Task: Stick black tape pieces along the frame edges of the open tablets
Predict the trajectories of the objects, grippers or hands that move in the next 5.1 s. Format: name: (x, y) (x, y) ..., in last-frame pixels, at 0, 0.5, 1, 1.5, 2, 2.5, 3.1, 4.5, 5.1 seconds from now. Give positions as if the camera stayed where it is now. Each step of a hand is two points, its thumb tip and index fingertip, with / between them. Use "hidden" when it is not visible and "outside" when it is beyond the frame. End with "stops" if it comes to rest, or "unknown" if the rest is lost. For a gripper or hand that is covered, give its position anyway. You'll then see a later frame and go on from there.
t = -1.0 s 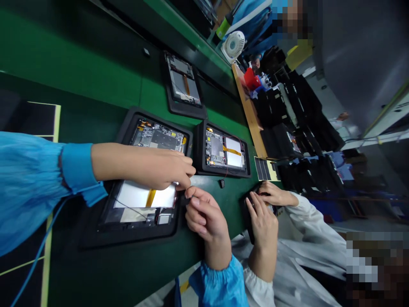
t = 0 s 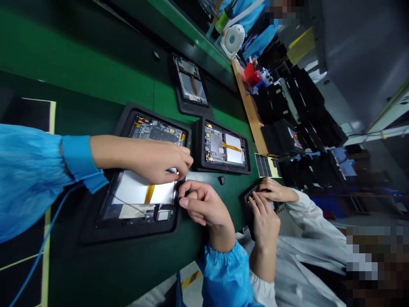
small black tape piece: (185, 195) (185, 190) (181, 185) (183, 200) (178, 183) (176, 184) (176, 182) hidden hidden
left hand: (176, 173)/(170, 182) (183, 171)/(175, 173) (185, 170)/(173, 172) (185, 169)/(175, 172) (181, 167)/(173, 174) (182, 167)/(176, 172) (180, 168)/(174, 171) (184, 166)/(175, 170) (184, 166)/(177, 170)
right hand: (176, 201)/(182, 199) (175, 197)/(179, 195) (174, 191)/(181, 189) (176, 204)/(181, 202) (174, 186)/(177, 185) (180, 180)/(182, 172) (174, 200)/(171, 188) (180, 179)/(172, 173) (183, 182)/(173, 177)

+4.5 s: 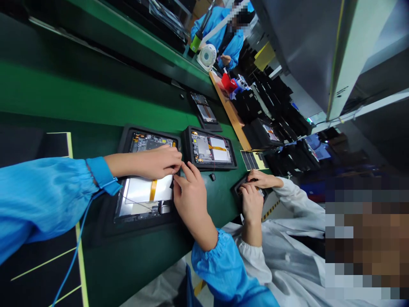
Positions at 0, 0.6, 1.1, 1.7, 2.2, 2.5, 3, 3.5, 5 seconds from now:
right hand: (176, 180)/(169, 176) (179, 182)/(170, 179) (180, 182)/(175, 182) (181, 181)/(175, 180) (181, 179)/(177, 182) (182, 180)/(177, 180) (180, 179)/(175, 182) (180, 183)/(174, 184) (171, 189)/(168, 177)

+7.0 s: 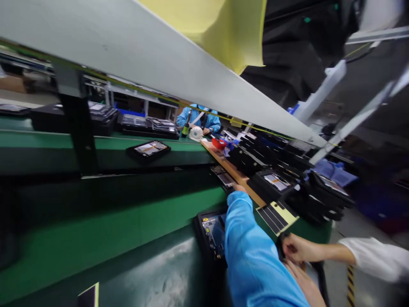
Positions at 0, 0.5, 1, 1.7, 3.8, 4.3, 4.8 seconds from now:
open tablet with red wires on black mat: hidden hidden (205, 164) (156, 282) (147, 288) stops
yellow sheet of black tape pieces: (88, 298) (88, 298) (88, 298) (88, 298) hidden outside outside

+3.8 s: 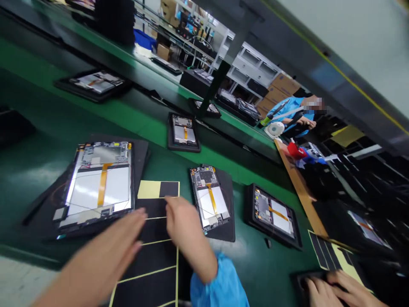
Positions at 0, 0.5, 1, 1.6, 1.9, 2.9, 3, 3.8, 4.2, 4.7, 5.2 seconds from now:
small black tape piece: (174, 189) (171, 191) (167, 194) (165, 192) (189, 180) (238, 214) (238, 216) (229, 213) (236, 216) (244, 221) (234, 225)
small wired speaker module: hidden hidden hidden hidden hidden hidden hidden (185, 216) (208, 222) (225, 227) (215, 230)
right hand: (164, 208)/(158, 198) (166, 188)/(158, 188) (165, 190)/(160, 190) (166, 186)/(161, 189) (187, 178)/(181, 180) (227, 229)/(239, 211) (222, 234)/(234, 215) (204, 245)/(228, 215) (216, 230)/(223, 210) (238, 228)/(247, 223) (226, 231)/(233, 225)

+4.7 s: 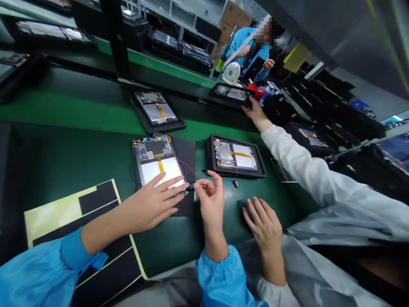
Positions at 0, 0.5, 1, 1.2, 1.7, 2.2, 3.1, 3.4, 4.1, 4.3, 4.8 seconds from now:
small black tape piece: (205, 171) (196, 180) (193, 183) (190, 183) (196, 188) hidden hidden hidden hidden hidden hidden
small wired speaker module: (190, 186) (180, 192) (176, 195) (177, 195) stops
left hand: (171, 202)/(184, 197) (164, 195)/(176, 195) (166, 196)/(175, 197) (166, 197)/(175, 197) (167, 204)/(182, 196) (168, 202)/(181, 197) (171, 200)/(179, 194) (172, 197)/(180, 195) (179, 193)/(181, 196) stops
right hand: (198, 181)/(209, 172) (188, 189)/(195, 181) (184, 191)/(191, 182) (182, 192)/(188, 181) (200, 193)/(201, 188) (190, 191)/(186, 188) (185, 191)/(183, 187) (184, 192)/(183, 188) (190, 194)/(182, 186) (193, 194)/(184, 187) (190, 195)/(187, 185)

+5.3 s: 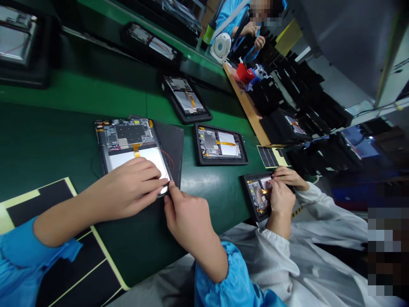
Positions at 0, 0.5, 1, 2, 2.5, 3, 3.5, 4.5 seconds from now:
left hand: (160, 185)/(163, 189) (152, 189)/(154, 195) (151, 190)/(154, 195) (152, 188)/(152, 197) (152, 188)/(153, 196) (151, 190)/(156, 195) (151, 189)/(155, 195) (154, 190)/(159, 194)
right hand: (168, 198)/(164, 183) (163, 189)/(160, 189) (167, 184)/(164, 189) (167, 187)/(165, 190) (171, 184)/(167, 188) (167, 184)/(165, 189) (167, 186)/(163, 190) (163, 194)/(158, 187)

